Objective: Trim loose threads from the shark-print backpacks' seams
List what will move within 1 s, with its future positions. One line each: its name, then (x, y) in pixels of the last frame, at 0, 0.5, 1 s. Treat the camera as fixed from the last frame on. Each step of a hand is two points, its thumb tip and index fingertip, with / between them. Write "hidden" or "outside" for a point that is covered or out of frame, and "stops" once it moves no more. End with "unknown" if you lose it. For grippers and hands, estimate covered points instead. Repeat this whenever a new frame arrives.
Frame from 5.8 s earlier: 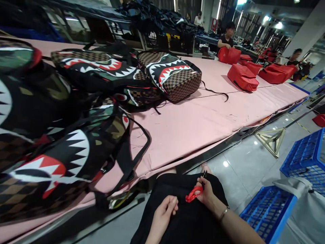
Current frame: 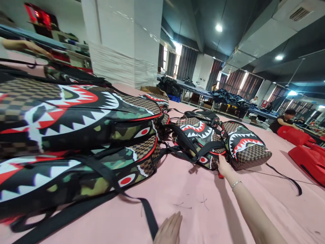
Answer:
thread snips with red ribbon: (221, 169) (214, 240) outside
shark-print checkered camo backpack: (199, 141) (206, 172) (255, 222)
right hand: (219, 162)/(218, 155) (218, 232)/(211, 222) outside

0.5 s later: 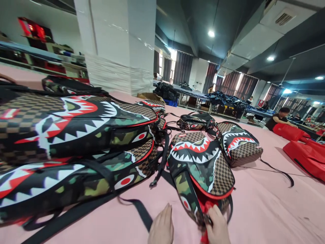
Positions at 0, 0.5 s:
thread snips with red ribbon: (206, 229) outside
shark-print checkered camo backpack: (199, 169) (246, 212)
left hand: (167, 222)/(171, 208) (168, 220)/(168, 216)
right hand: (210, 222)/(204, 214) outside

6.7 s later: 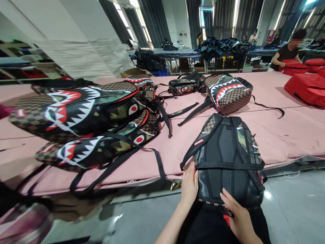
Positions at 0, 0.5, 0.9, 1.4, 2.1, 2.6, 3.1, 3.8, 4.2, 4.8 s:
thread snips with red ribbon: (228, 215) (228, 213) (235, 211) (252, 160) (241, 171) (239, 159) (239, 157) (242, 158) (241, 160) (239, 157)
shark-print checkered camo backpack: (229, 161) (225, 160) (224, 161) (226, 164) (223, 169) (224, 172) (223, 171) (224, 171) (223, 171) (222, 170)
left hand: (197, 172)/(196, 162) (197, 172)/(195, 161) (197, 170)/(195, 160) (197, 176)/(197, 165) (230, 150)/(230, 149) (233, 157)/(233, 154) (234, 157)/(234, 154) (231, 149)/(234, 145) (230, 147)/(233, 149) (232, 146)/(233, 147)
right hand: (233, 215)/(220, 195) (234, 219)/(220, 193) (236, 204)/(228, 190) (247, 150)/(249, 146) (232, 166)/(237, 168) (239, 159)/(240, 155) (238, 159)/(239, 157) (240, 157)/(241, 155) (240, 159)/(239, 158) (239, 158)/(239, 157)

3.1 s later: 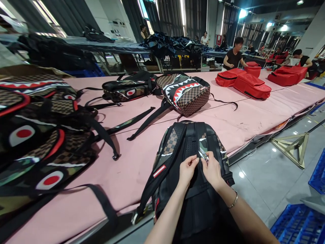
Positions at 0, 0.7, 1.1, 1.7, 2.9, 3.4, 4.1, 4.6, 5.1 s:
thread snips with red ribbon: (204, 157) (207, 156) (207, 158) (204, 156) (205, 154) (204, 153) (210, 156) (207, 158) (211, 156)
shark-print checkered camo backpack: (190, 178) (192, 177) (191, 177) (190, 176) (192, 177) (191, 175) (193, 178) (191, 178) (184, 172)
left hand: (199, 159)/(199, 156) (196, 151)/(198, 146) (195, 150)/(199, 150) (196, 148)/(198, 148) (197, 148)/(198, 151) (196, 147)/(197, 148) (178, 142)/(177, 143) (177, 161)/(173, 156) (206, 162)/(207, 158)
right hand: (204, 159)/(205, 156) (205, 156)/(207, 154) (206, 158)/(205, 158) (205, 158)/(205, 157) (205, 155)/(205, 154) (204, 154)/(204, 153) (209, 154)/(209, 153) (203, 160)/(208, 149) (206, 155)/(204, 155)

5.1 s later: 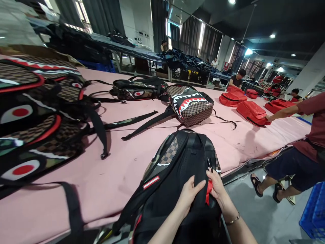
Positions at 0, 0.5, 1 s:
thread snips with red ribbon: (210, 174) (220, 163) (215, 167)
left hand: (205, 180)/(205, 175) (204, 183)/(200, 180) (204, 186)/(200, 182)
right hand: (206, 171)/(202, 171) (218, 164)/(217, 159) (218, 168)/(215, 164)

